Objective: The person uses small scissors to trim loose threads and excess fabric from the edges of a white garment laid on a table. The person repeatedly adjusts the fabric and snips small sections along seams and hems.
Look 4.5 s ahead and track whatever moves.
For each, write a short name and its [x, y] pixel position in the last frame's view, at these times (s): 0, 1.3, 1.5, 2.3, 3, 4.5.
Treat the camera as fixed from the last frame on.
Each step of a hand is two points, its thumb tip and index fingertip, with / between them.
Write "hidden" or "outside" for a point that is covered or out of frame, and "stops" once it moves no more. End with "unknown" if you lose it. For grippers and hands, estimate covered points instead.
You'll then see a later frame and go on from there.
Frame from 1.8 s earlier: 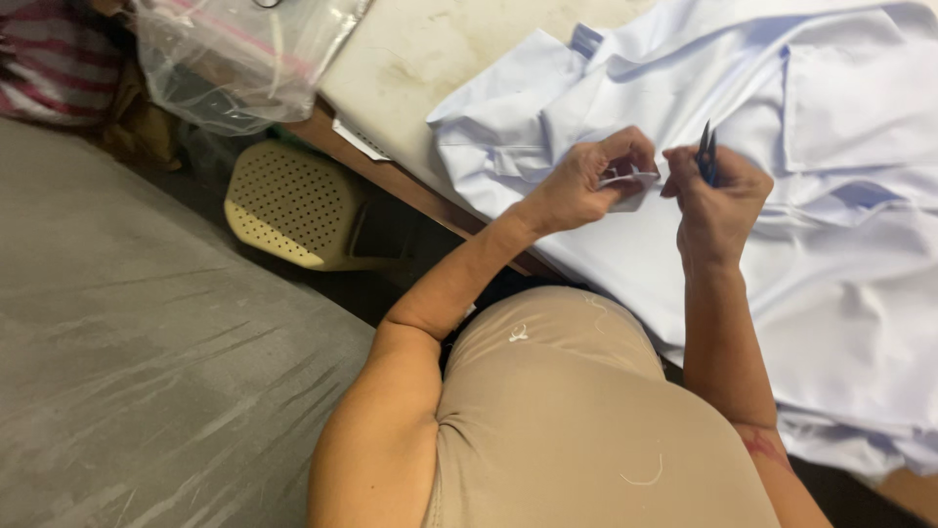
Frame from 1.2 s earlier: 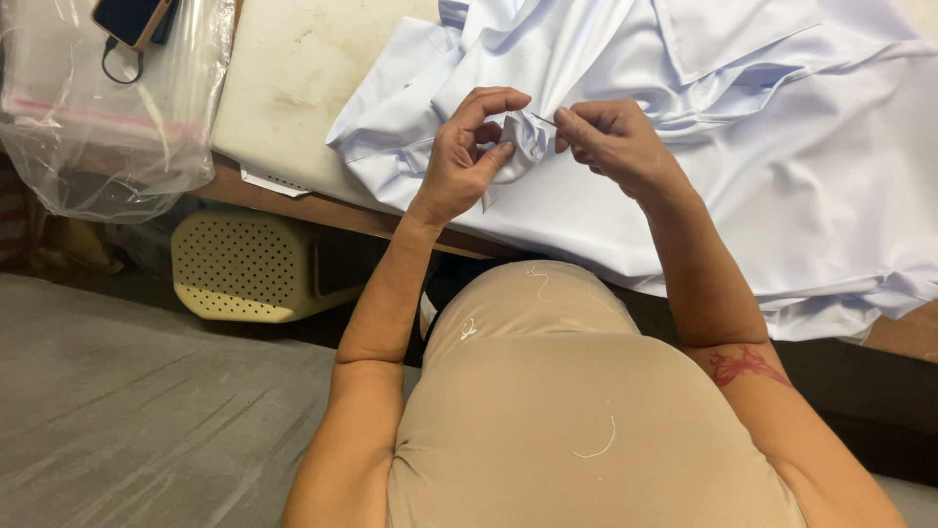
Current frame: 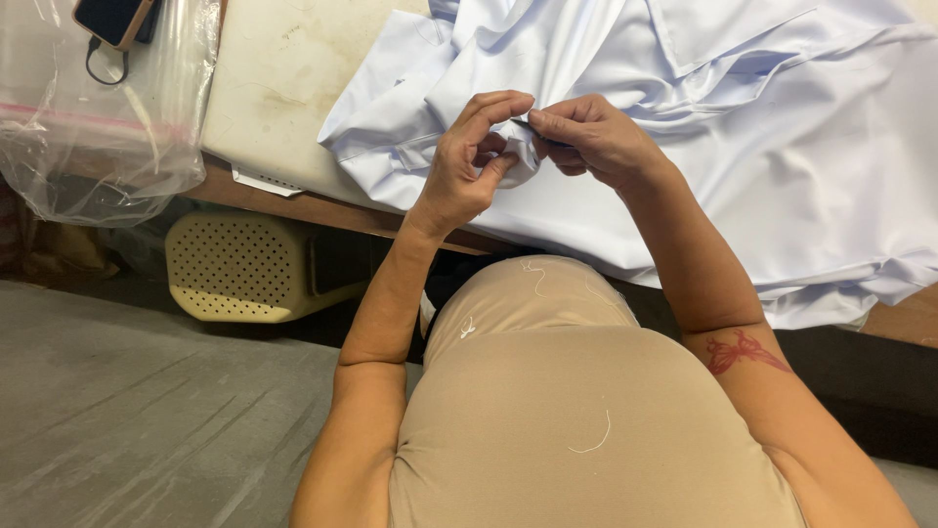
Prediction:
small blue thread snips: [539, 132] [616, 87] [618, 85] [626, 123] [621, 121] [766, 91]
white shirt: [638, 110] [658, 144] [667, 140] [682, 135] [671, 128] [605, 143]
left hand: [512, 152]/[530, 100] [546, 117]/[546, 90] [560, 124]/[563, 107] [599, 135]/[615, 103] [598, 140]/[619, 108] [405, 51]/[404, 38]
right hand: [544, 109]/[548, 148] [590, 86]/[594, 99] [595, 94]/[601, 107] [636, 114]/[642, 145] [634, 109]/[636, 140] [740, 79]/[744, 74]

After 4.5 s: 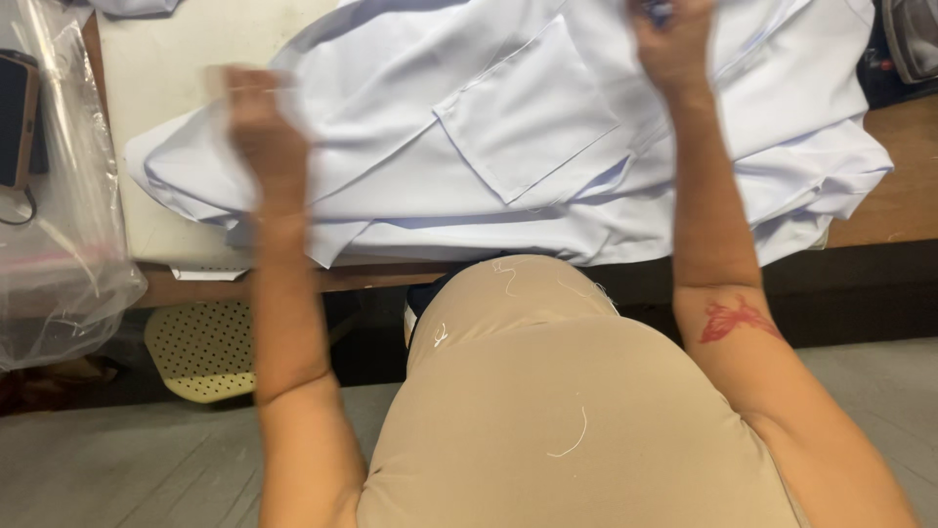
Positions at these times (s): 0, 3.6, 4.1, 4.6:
small blue thread snips: [660, 12] [481, 66] [484, 64] [478, 81]
white shirt: [520, 117] hidden hidden [494, 119]
right hand: [631, 8]/[632, 2] [451, 62]/[467, 75] [455, 61]/[468, 68] unknown

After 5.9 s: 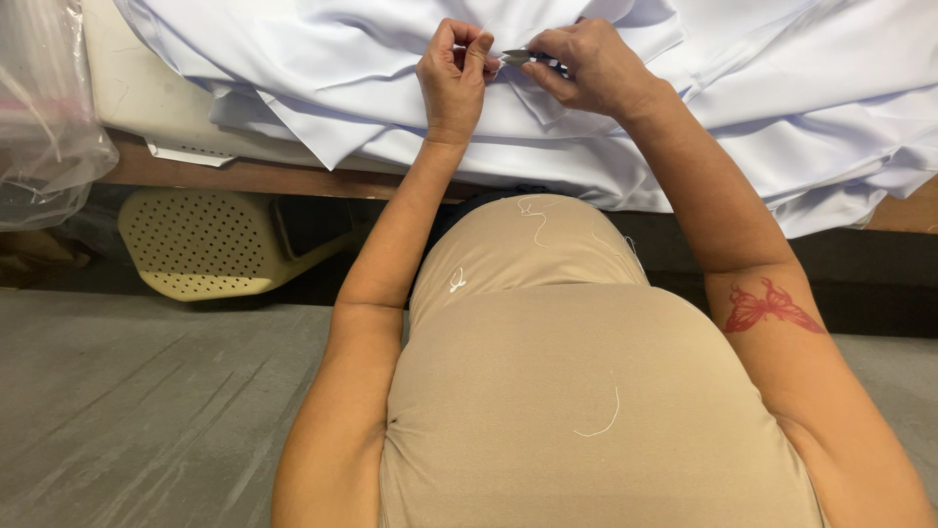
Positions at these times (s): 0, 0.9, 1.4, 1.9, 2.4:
small blue thread snips: [533, 59] [530, 50] [548, 47] [549, 17] [535, 41]
left hand: [493, 33]/[483, 44] [463, 32]/[462, 38] [375, 48]/[371, 23] [515, 41]/[510, 38] [519, 45]/[521, 45]
right hand: [527, 69]/[534, 58] [521, 54]/[528, 50] [537, 54]/[541, 45] [550, 27]/[546, 32] [539, 41]/[537, 51]

